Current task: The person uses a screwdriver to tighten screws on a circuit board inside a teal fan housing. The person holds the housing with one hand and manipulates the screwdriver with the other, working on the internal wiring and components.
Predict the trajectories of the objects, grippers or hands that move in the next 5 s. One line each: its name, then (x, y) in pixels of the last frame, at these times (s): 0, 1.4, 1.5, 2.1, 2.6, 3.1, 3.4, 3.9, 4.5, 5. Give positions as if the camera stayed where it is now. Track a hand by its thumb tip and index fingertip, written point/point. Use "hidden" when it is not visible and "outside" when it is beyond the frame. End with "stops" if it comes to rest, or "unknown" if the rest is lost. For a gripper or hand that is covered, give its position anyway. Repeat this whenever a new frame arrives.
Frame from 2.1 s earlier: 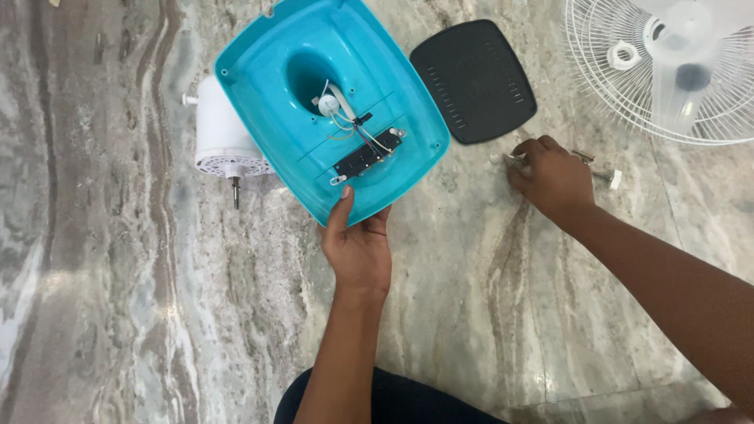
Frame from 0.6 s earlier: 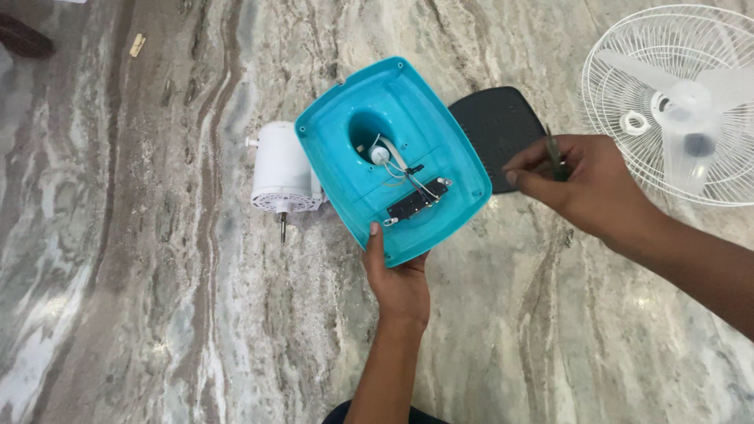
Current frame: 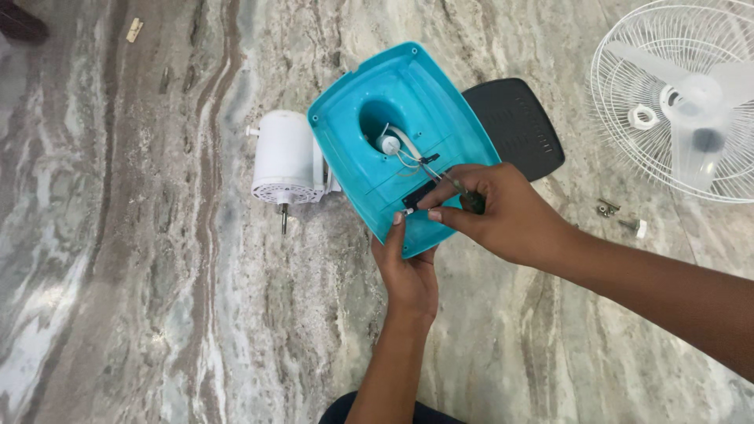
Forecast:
teal fan base housing: (403, 147) (422, 149) (422, 149) (423, 150) (425, 149) (416, 147) (418, 148) stops
green-handled screwdriver: (462, 192) (449, 206) (447, 208) (453, 207) (453, 216) (462, 190) (465, 199) (457, 201) (452, 203) (439, 210)
left hand: (394, 216)/(394, 193) (406, 219)/(417, 191) (405, 218)/(418, 191) (405, 217)/(414, 191) (407, 217)/(414, 190) (399, 218)/(408, 191) (400, 217)/(413, 189) (401, 214)/(421, 189) (401, 217)/(416, 190) (403, 218)/(413, 190)

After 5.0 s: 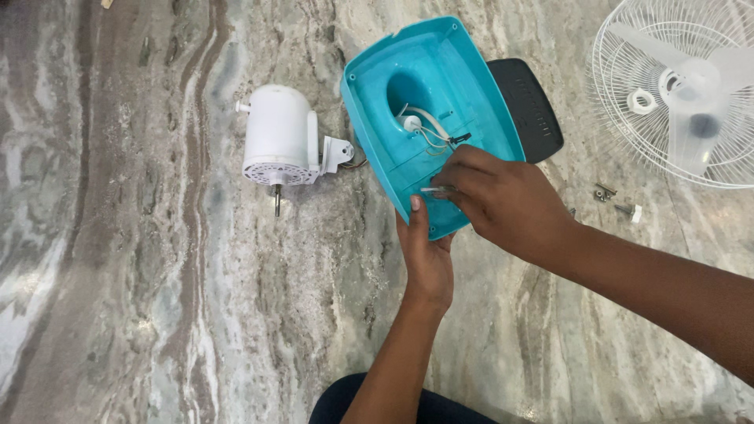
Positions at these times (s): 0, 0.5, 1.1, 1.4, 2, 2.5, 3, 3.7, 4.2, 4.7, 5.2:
green-handled screwdriver: (449, 191) (444, 195) (467, 183) (486, 192) (476, 196) (462, 192) (455, 188) stops
right hand: (452, 199)/(444, 188) (452, 200)/(438, 191) (447, 201)/(441, 165) (474, 201)/(469, 180) (470, 207)/(463, 192) (491, 218)/(464, 188) (489, 203)/(468, 180) (488, 196)/(482, 184) (503, 191)/(466, 172) (475, 201)/(480, 179) (475, 198)/(480, 185)

